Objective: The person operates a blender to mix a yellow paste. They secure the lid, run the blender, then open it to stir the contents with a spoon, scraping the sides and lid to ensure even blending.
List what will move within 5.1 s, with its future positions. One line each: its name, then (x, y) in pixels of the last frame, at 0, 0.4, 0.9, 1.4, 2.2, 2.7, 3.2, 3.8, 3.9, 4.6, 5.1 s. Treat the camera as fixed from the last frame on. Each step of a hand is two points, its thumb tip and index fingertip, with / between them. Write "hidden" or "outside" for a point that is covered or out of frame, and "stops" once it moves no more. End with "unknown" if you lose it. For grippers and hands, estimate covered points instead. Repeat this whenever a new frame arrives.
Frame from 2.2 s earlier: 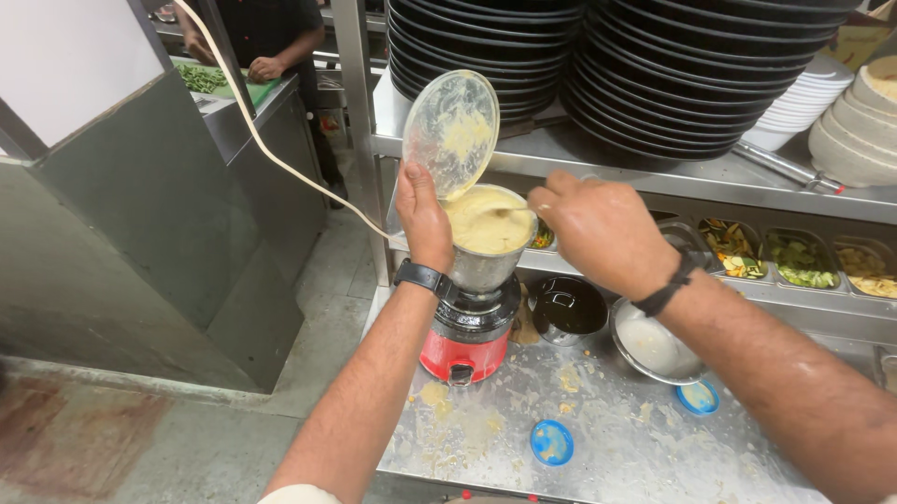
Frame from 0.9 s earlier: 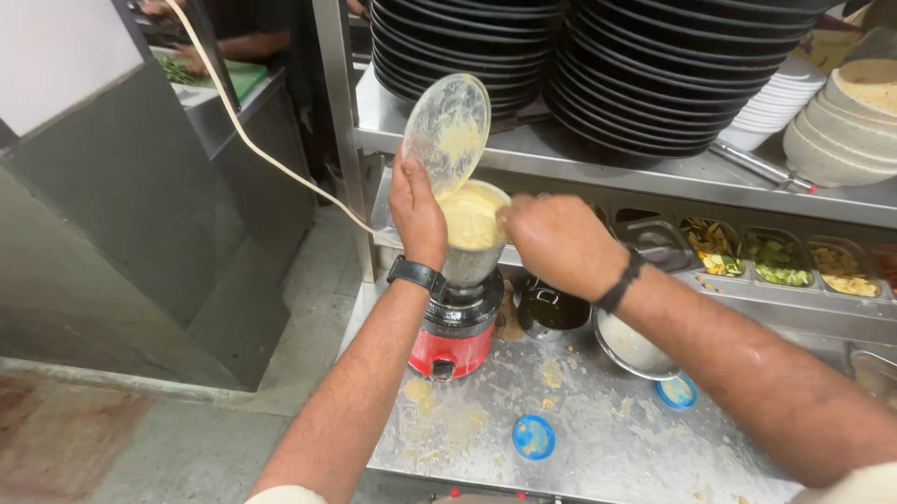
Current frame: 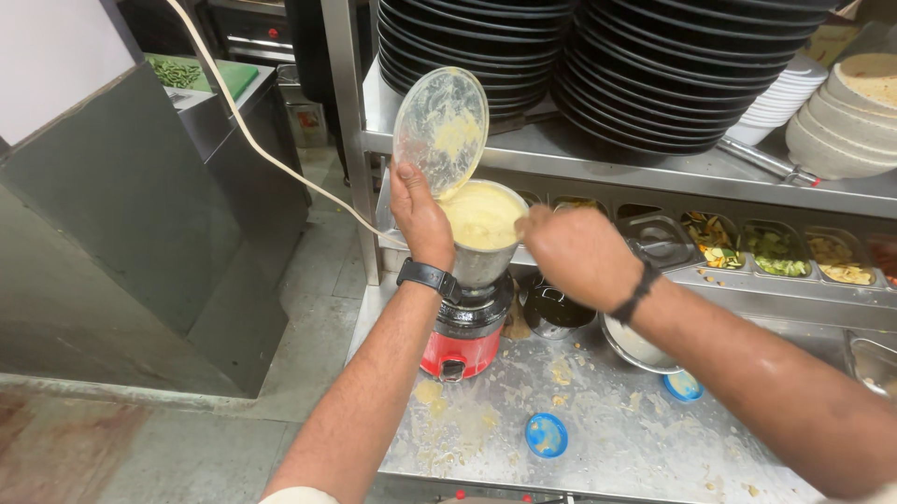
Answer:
metal spoon: (517, 230) (527, 205) (506, 194) (513, 219) (517, 216) (491, 223) (515, 211) (497, 230) (504, 217) (514, 223) (501, 221)
right hand: (535, 231)/(527, 225) (555, 209)/(536, 203) (534, 199)/(527, 195) (532, 212)/(516, 209) (542, 223)/(533, 215) (528, 224)/(521, 221) (541, 213)/(533, 210) (517, 226)/(514, 226) (517, 225)/(515, 220) (539, 217)/(536, 213) (529, 218)/(525, 215)

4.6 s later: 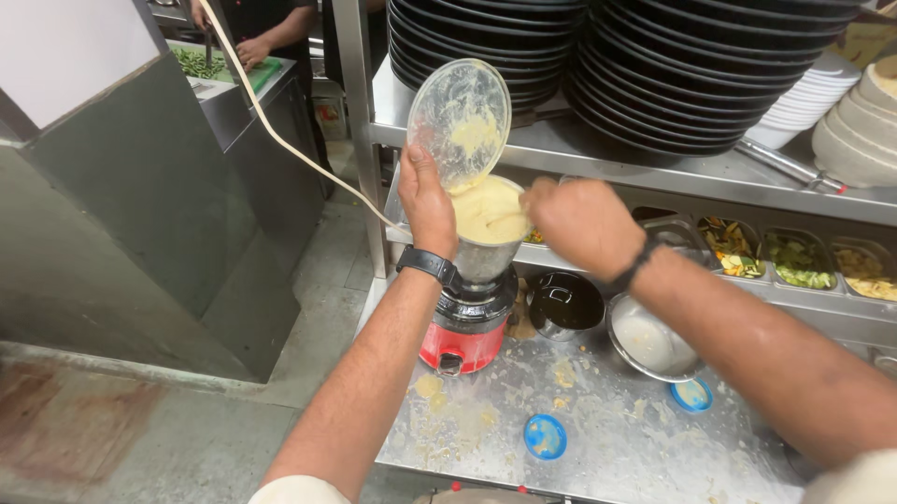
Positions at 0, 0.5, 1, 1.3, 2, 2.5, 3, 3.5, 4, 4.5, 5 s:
clear round blender lid: (458, 123) (439, 118) (433, 117) (432, 118) (433, 123) (433, 124) (438, 126) (431, 120) stops
metal spoon: (513, 214) (499, 212) (507, 211) (508, 203) (516, 211) (485, 216) (525, 207) (495, 216) (522, 211) (506, 188) (512, 210)
left hand: (412, 144)/(426, 126) (393, 150)/(403, 128) (385, 150)/(393, 127) (384, 153)/(395, 129) (384, 152)/(397, 128) (388, 155)/(404, 131) (392, 158)/(402, 133) (389, 156)/(390, 130) stops
right hand: (538, 209)/(536, 206) (528, 210)/(524, 206) (533, 202)/(525, 197) (529, 199)/(526, 199) (525, 205)/(520, 205) (516, 213)/(509, 212) (540, 205)/(533, 203) (528, 214)/(523, 213) (535, 201)/(531, 201) (524, 205)/(523, 204) (541, 207)/(523, 206)

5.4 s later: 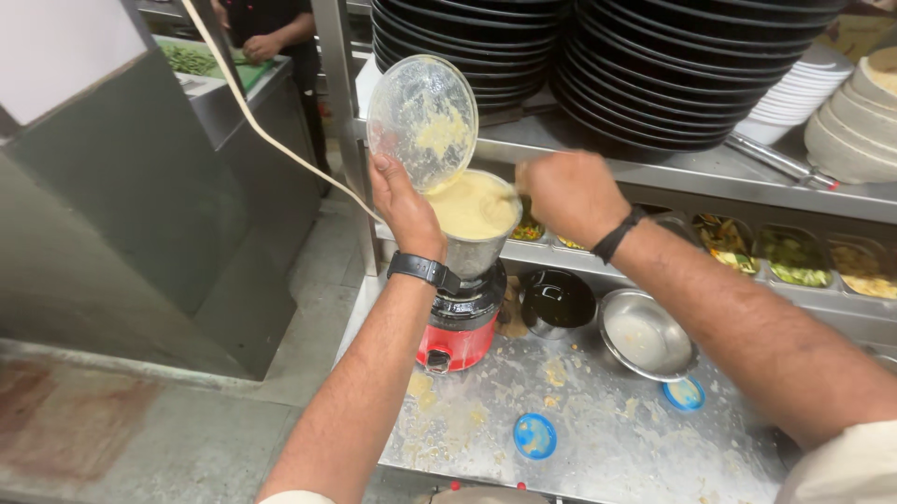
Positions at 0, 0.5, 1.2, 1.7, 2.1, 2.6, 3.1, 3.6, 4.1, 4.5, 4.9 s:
clear round blender lid: (423, 125) (420, 121) (414, 119) (414, 119) (413, 117) (417, 124) (417, 122) (411, 123) (411, 120) (344, 124) (292, 134)
metal spoon: (512, 193) (519, 188) (479, 206) (473, 220) (447, 220) (485, 207) (480, 223) (483, 200) (481, 223) (475, 216) (479, 202)
left hand: (380, 159)/(386, 132) (379, 160)/(383, 135) (364, 152)/(385, 127) (364, 149)/(386, 126) (364, 149)/(388, 125) (367, 148)/(384, 123) (366, 151)/(383, 128) (361, 147)/(377, 121) (361, 149)/(378, 123) (299, 158)/(318, 131) (246, 173)/(268, 143)
right hand: (536, 197)/(533, 197) (553, 193)/(539, 194) (509, 211)/(497, 208) (501, 214)/(491, 211) (485, 218)/(481, 216) (521, 219)/(515, 214) (512, 221)/(509, 221) (517, 210)/(510, 204) (516, 217)/(513, 216) (499, 209)/(492, 205) (499, 199)/(492, 196)

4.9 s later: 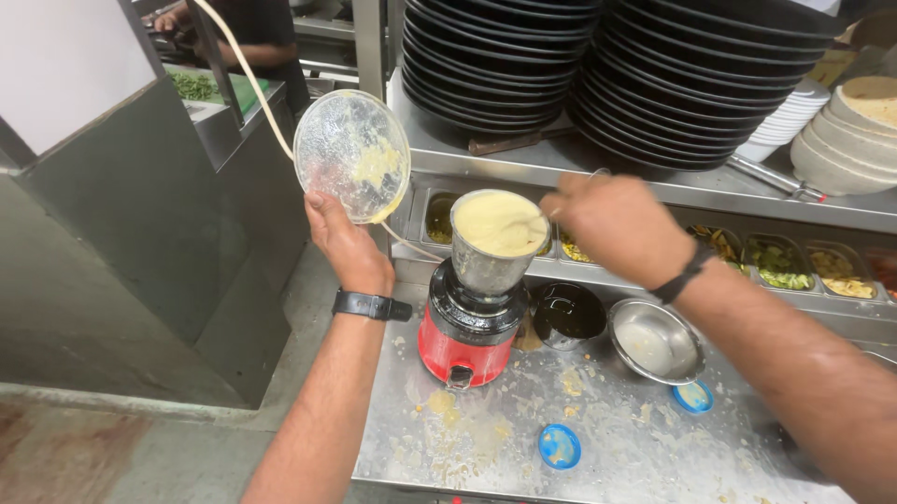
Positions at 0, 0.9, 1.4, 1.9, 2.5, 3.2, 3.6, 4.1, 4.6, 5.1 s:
clear round blender lid: (352, 157) (375, 167) (403, 147) (362, 167) (139, 391) (175, 413) (168, 432) (171, 470) outside outside
metal spoon: (533, 218) (507, 225) (541, 219) (534, 238) (544, 227) (537, 211) (540, 219) (559, 222) (567, 228) (578, 230)
left hand: (312, 194)/(324, 166) (343, 195)/(351, 169) (370, 171)/(381, 145) (326, 194)/(334, 168) (233, 379)/(198, 357) (154, 438)/(144, 411) (141, 464)/(140, 432) (139, 503)/(140, 468) outside outside
right hand: (553, 216)/(545, 213) (531, 228)/(525, 224) (566, 228)/(557, 224) (570, 231)/(550, 229) (555, 229)/(553, 233) (561, 221)/(553, 220) (572, 233)/(564, 227) (590, 225)/(578, 219) (593, 229)/(577, 225) (608, 234)/(592, 231)

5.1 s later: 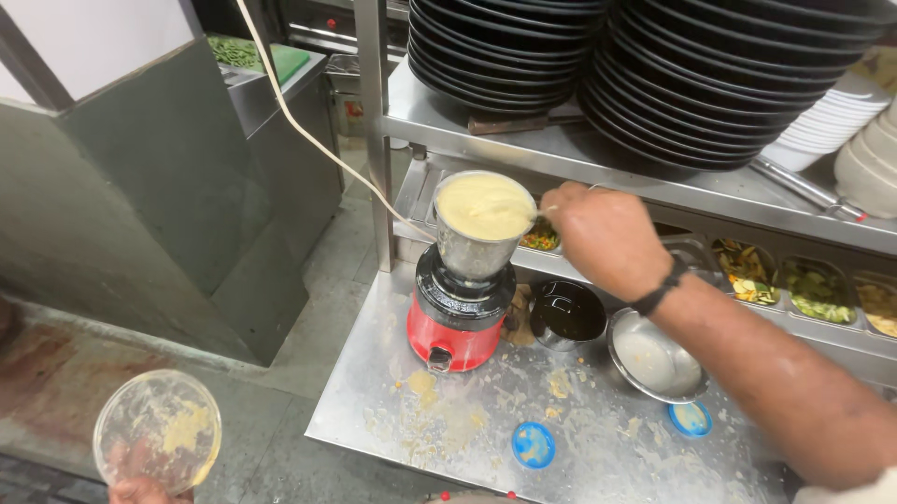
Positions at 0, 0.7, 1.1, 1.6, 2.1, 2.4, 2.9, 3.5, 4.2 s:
clear round blender lid: (157, 433) (165, 364) (168, 362) (174, 352) (177, 350) (173, 360) (176, 359) (181, 369) (187, 364)
metal spoon: (541, 211) (497, 216) (492, 206) (489, 198) (502, 199) (508, 233) (497, 217) (498, 221) (482, 217)
left hand: (120, 477)/(122, 443) (121, 398)/(133, 373) (130, 385)/(142, 359) (135, 364)/(155, 342) (129, 374)/(153, 349) (129, 382)/(148, 356) (134, 389)/(145, 365) (140, 406)/(151, 374) (148, 397)/(162, 370)
right hand: (570, 219)/(555, 214) (525, 215)/(514, 207) (519, 214)/(512, 211) (511, 214)/(510, 207) (523, 201)/(525, 194) (514, 224)/(515, 234) (529, 221)/(526, 212) (528, 217)/(515, 207) (508, 218)/(501, 210)

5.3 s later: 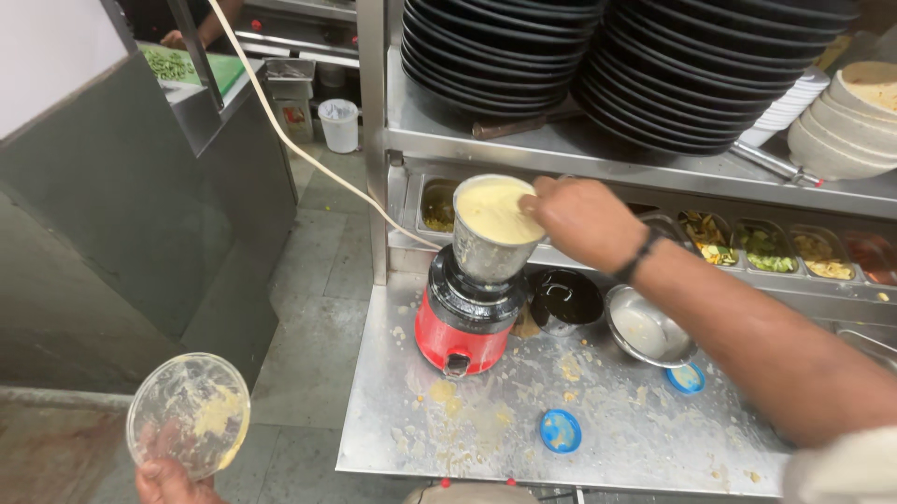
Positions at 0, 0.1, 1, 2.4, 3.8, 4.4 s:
clear round blender lid: (188, 417) (183, 419) (188, 423) (202, 423) (291, 487) (294, 438)
metal spoon: (524, 210) (539, 202) (552, 204) (546, 235) (568, 214) (562, 221)
left hand: (146, 464)/(149, 430) (143, 463)/(146, 431) (149, 457)/(153, 429) (167, 455)/(175, 422) outside/(263, 498) (278, 485)/(267, 450)
right hand: (545, 205)/(530, 197) (563, 200)/(546, 194) (571, 208)/(565, 208) (564, 217)/(557, 220) (599, 216)/(586, 210) (602, 210)/(596, 207)

